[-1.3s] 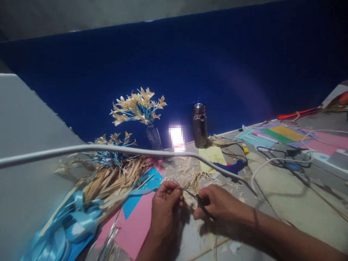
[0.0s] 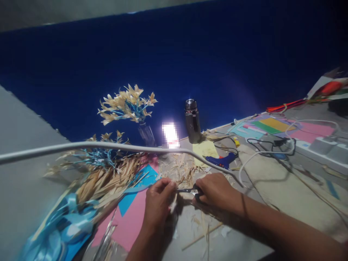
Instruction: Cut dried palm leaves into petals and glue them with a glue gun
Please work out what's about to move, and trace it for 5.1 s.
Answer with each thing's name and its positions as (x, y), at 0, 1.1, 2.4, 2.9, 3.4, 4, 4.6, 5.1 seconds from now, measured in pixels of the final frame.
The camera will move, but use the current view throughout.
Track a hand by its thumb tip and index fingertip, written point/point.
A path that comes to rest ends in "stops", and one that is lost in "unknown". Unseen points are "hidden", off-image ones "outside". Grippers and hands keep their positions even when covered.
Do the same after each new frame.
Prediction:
black-handled scissors: (192, 191) (193, 195) (190, 196) (189, 196) (188, 198) (188, 199) (189, 195) (195, 181)
small dried palm leaf petal piece: (176, 191) (180, 193) (176, 190) (173, 184) (173, 186) (172, 185) (171, 186) (188, 203)
left hand: (175, 181)/(173, 186) (180, 185)/(176, 191) (175, 182)/(173, 189) (175, 184)/(171, 190) (176, 186)/(171, 192) (175, 185)/(172, 190) (174, 185)/(168, 191) (190, 204)/(185, 207)
right hand: (198, 196)/(203, 195) (193, 206)/(203, 203) (191, 217)/(201, 219) (190, 218)/(199, 221) (191, 220)/(201, 224) (188, 220)/(198, 227) (188, 215)/(199, 220) (187, 204)/(190, 194)

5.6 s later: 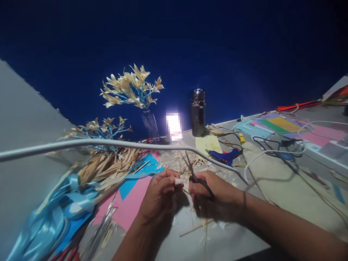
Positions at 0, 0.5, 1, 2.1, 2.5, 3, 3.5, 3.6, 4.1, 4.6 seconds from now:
black-handled scissors: (194, 176) (188, 193) (189, 193) (191, 191) (190, 190) (196, 173) (201, 172) (199, 172) (188, 189) (189, 188)
small dried palm leaf petal piece: (181, 182) (173, 180) (173, 180) (173, 177) (174, 176) (185, 186) (187, 181) (186, 181) (176, 178) (174, 176)
left hand: (179, 179)/(175, 180) (173, 176)/(166, 182) (172, 178)/(168, 181) (173, 174)/(168, 179) (173, 173)/(168, 178) (181, 178)/(177, 181) (190, 183)/(184, 185) (190, 184)/(183, 185) (178, 178)/(174, 182) (178, 179)/(172, 182)
right hand: (187, 192)/(193, 195) (185, 214)/(201, 219) (188, 213)/(201, 217) (188, 209)/(204, 211) (189, 207)/(204, 210) (187, 191)/(190, 185) (187, 188)/(192, 180) (186, 190)/(191, 182) (184, 206)/(198, 213) (186, 206)/(198, 212)

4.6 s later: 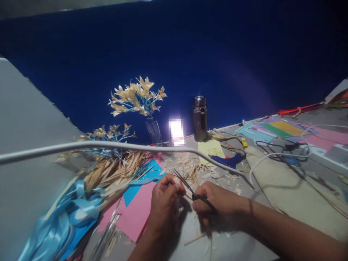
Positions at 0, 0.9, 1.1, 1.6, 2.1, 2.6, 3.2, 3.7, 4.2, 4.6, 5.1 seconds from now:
black-handled scissors: (193, 194) (193, 195) (193, 196) (193, 197) (196, 182) (205, 177) (208, 175) (193, 198) (193, 199) stops
small dried palm leaf petal piece: (178, 181) (179, 182) (178, 182) (178, 183) (185, 190) (195, 193) (193, 187) (178, 185) stops
left hand: (182, 184)/(176, 188) (183, 186)/(178, 188) (182, 185)/(177, 188) (182, 185)/(177, 189) (186, 187)/(178, 190) (198, 192)/(190, 196) (197, 188)/(190, 190) (181, 184)/(177, 188) (180, 183)/(178, 187) (180, 183)/(176, 187) (180, 186)/(177, 189)
right hand: (190, 212)/(203, 219) (191, 214)/(204, 223) (192, 216)/(204, 223) (192, 216)/(203, 222) (189, 200)/(196, 199) (193, 194)/(197, 187) (194, 188)/(198, 184) (190, 218)/(200, 225) (189, 218)/(203, 225) (191, 221)/(205, 225) (193, 218)/(209, 224)

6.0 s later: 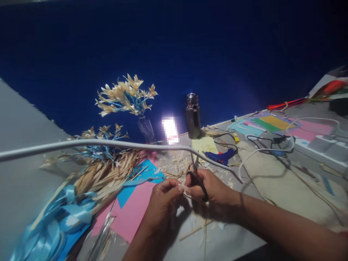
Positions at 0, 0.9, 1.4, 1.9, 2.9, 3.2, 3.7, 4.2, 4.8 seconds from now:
black-handled scissors: (196, 175) (197, 174) (198, 172) (197, 171) (196, 171) (186, 187) (185, 193) stops
small dried palm leaf petal piece: (184, 190) (187, 189) (187, 190) (187, 187) (187, 188) (178, 179) (172, 178) stops
left hand: (186, 187)/(181, 190) (188, 188)/(183, 194) (188, 187)/(183, 195) (183, 182)/(179, 186) (188, 186)/(183, 191) (178, 180)/(171, 181) (175, 180)/(170, 183) stops
right hand: (185, 195)/(189, 185) (186, 193)/(189, 185) (187, 191)/(188, 185) (186, 186)/(189, 184) (185, 188)/(189, 184) (179, 204)/(187, 210) (185, 213)/(192, 220) stops

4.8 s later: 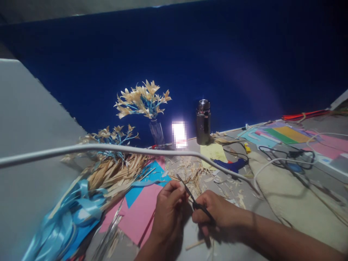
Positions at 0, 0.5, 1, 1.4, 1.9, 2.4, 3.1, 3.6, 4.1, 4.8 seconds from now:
black-handled scissors: (194, 202) (194, 204) (194, 203) (202, 183) (208, 178) (207, 177) (198, 189) (188, 189) (186, 185) (201, 164)
small dried palm leaf petal piece: (182, 186) (181, 188) (181, 188) (190, 193) (197, 200) (189, 190) (175, 152) hidden hidden hidden
left hand: (186, 187)/(179, 189) (186, 191)/(180, 193) (187, 190)/(180, 192) (190, 195)/(186, 195) (197, 208)/(194, 204) (192, 188)/(185, 195) (177, 151)/(174, 152) unknown
right hand: (193, 222)/(203, 231) (194, 223)/(206, 235) (196, 223)/(206, 234) (192, 201)/(197, 198) (198, 195)/(200, 188) (197, 190)/(200, 187) (196, 209)/(200, 204) (196, 205)/(197, 210) (199, 202)/(196, 203) (201, 171)/(201, 173)

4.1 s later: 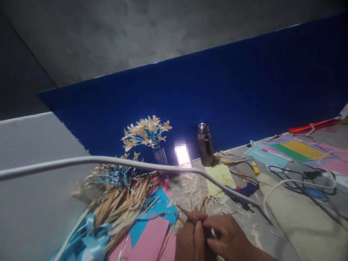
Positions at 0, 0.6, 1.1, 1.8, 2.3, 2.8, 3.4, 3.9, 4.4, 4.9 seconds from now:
black-handled scissors: (193, 220) (207, 193) (213, 196) (208, 211) (209, 212) (209, 204) (215, 199) (213, 198) (212, 196) (207, 204)
long dried palm leaf strip: (198, 233) (198, 233) (219, 250) (212, 235) (210, 224) (208, 224) (206, 211) (205, 210) (203, 199) (192, 205)
left hand: (198, 221)/(206, 218) (168, 198)/(171, 199) (190, 230)/(198, 231) (201, 232)/(196, 237) (200, 225)/(190, 228) (194, 216)/(194, 222) (200, 223)/(198, 223) (214, 242)/(211, 247) (207, 231)/(203, 223) (201, 218)/(198, 215)
right hand: (208, 243)/(204, 244) (208, 202)/(207, 204) (204, 199)/(212, 203) (211, 229)/(210, 220) (211, 232)/(210, 219) (207, 222)/(209, 213) (208, 204)/(214, 200) (209, 206)/(212, 202) (207, 208)/(210, 202) (205, 221)/(207, 213)

